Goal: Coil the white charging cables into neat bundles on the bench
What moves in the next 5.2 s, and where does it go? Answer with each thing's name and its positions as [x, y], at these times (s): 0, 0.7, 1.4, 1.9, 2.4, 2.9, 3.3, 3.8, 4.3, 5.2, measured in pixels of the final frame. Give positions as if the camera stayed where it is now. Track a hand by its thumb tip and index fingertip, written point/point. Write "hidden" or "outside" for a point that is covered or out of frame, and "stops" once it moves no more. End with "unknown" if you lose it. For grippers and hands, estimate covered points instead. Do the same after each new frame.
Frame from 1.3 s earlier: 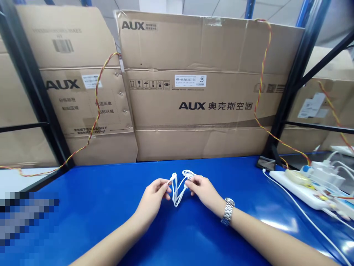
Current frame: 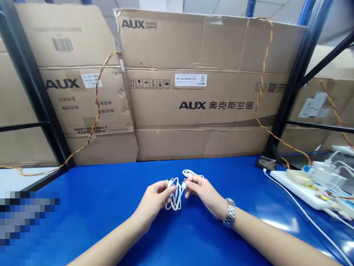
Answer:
white charging cable: [175, 195] [176, 195] [172, 196] [181, 194] [176, 197] [176, 196] [176, 196] [175, 188] [175, 187] [177, 166]
left hand: [177, 185]/[177, 192] [178, 190]/[180, 192] [178, 186]/[177, 191] [181, 189]/[181, 196] [181, 190]/[182, 200] [179, 187]/[179, 198] [179, 188]/[182, 201] [183, 197]/[186, 208] [182, 199]/[184, 209] [161, 175]/[159, 181]
right hand: [186, 181]/[187, 187] [185, 183]/[183, 186] [180, 209]/[177, 210] [182, 191]/[186, 190] [179, 195]/[179, 187] [179, 190]/[182, 189] [179, 193]/[186, 191] [179, 193]/[179, 190] [179, 195]/[180, 194] [225, 149]/[226, 154]

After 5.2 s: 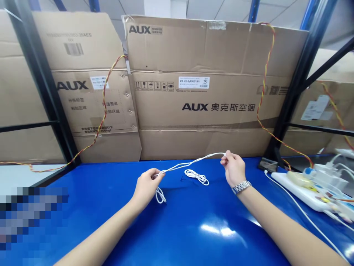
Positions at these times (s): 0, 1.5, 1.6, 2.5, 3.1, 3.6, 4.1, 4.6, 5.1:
white charging cable: [180, 166] [190, 166] [193, 166] [194, 165] [194, 165] [168, 160] [176, 190] [172, 195] [168, 188]
left hand: [164, 173]/[163, 179] [166, 187]/[169, 190] [176, 183]/[171, 197] [166, 175]/[163, 177] [172, 172]/[157, 184] [134, 154]/[129, 165] [148, 157]/[146, 161] [179, 181]/[165, 183] [184, 186]/[177, 178]
right hand: [227, 150]/[228, 155] [243, 151]/[242, 150] unknown

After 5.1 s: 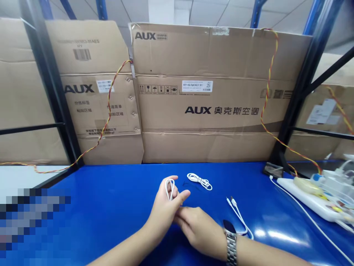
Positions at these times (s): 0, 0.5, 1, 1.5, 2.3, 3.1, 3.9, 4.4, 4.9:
white charging cable: [171, 192] [170, 207] [179, 210] [172, 185] [174, 190] [165, 213] [168, 214] [177, 206] [179, 196]
left hand: [188, 190]/[180, 182] [164, 169]/[159, 182] [190, 191]/[189, 206] [185, 188]/[170, 192] [181, 183]/[181, 199] [171, 172]/[164, 191] [177, 176]/[168, 190] [188, 200]/[180, 202] [189, 206]/[181, 199]
right hand: [177, 220]/[173, 226] [180, 213]/[182, 225] [186, 204]/[187, 213] [190, 187]/[193, 202] [179, 205]/[179, 220] [176, 226]/[181, 232] [186, 217]/[186, 212] [186, 212]/[185, 210] [185, 196]/[185, 193]

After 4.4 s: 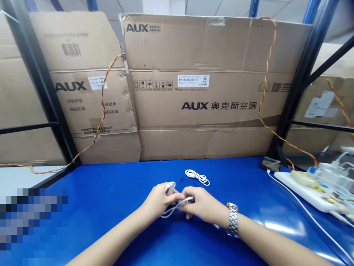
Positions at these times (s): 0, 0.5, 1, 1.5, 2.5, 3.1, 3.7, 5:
white charging cable: [173, 202] [175, 193] [173, 193] [179, 197] [189, 186] [188, 185] [189, 189] [192, 187]
left hand: [184, 196]/[177, 199] [185, 202]/[177, 196] [184, 198]/[179, 200] [189, 209]/[186, 192] [187, 195]/[185, 188] [185, 191]/[186, 189] [185, 195]/[187, 193] [183, 186]/[186, 195]
right hand: [182, 209]/[181, 207] [181, 192]/[181, 190] [180, 194]/[180, 189] [175, 207]/[175, 199] [198, 170]/[200, 180] [196, 171]/[199, 181] [194, 174]/[195, 183] [197, 172]/[201, 181]

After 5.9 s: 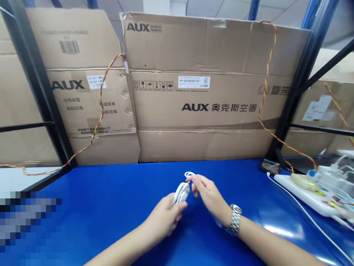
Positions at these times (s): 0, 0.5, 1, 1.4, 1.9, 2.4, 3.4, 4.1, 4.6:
white charging cable: [181, 194] [163, 181] [170, 187] [175, 193] [175, 192] [195, 207] [188, 214] [183, 214] [180, 214]
black twist tie: hidden [182, 182] [186, 183] [174, 193] [173, 190] hidden hidden [185, 212] hidden
left hand: [188, 200]/[185, 202] [174, 182]/[168, 189] [180, 188]/[173, 196] [175, 183]/[177, 198] [173, 183]/[175, 194] [186, 211]/[181, 224] [194, 214]/[189, 218] [189, 196]/[183, 208] [188, 198]/[182, 209]
right hand: [193, 177]/[187, 183] [194, 185]/[191, 183] [189, 182]/[189, 188] [179, 198]/[182, 202] [182, 202]/[185, 204] [190, 210]/[190, 209] [187, 200]/[188, 204] [191, 201]/[189, 205] [190, 212]/[185, 213]

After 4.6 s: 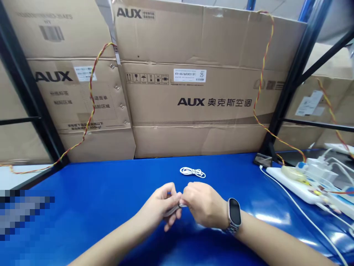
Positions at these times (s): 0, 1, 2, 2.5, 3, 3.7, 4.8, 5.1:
white charging cable: [175, 208] [183, 196] [165, 178] [162, 177] [159, 176] [159, 176] hidden hidden
white charging cable: [192, 172] [192, 172] [192, 172] [191, 172] [176, 184] [175, 191] [165, 175] [166, 177]
black twist tie: [193, 171] [193, 171] [193, 171] [192, 172] [177, 183] [176, 190] [186, 172] hidden
left hand: [183, 192]/[177, 203] [183, 195]/[177, 203] [160, 179]/[163, 175] [156, 172]/[157, 169] [172, 181]/[174, 179] [175, 185]/[175, 185] [162, 171]/[162, 168] [163, 172]/[163, 171]
right hand: [184, 205]/[180, 206] [184, 207]/[182, 201] [194, 172]/[194, 167] [196, 171]/[197, 173] [183, 188]/[180, 182] [182, 192]/[178, 192] [192, 172]/[192, 179] [197, 166]/[195, 171]

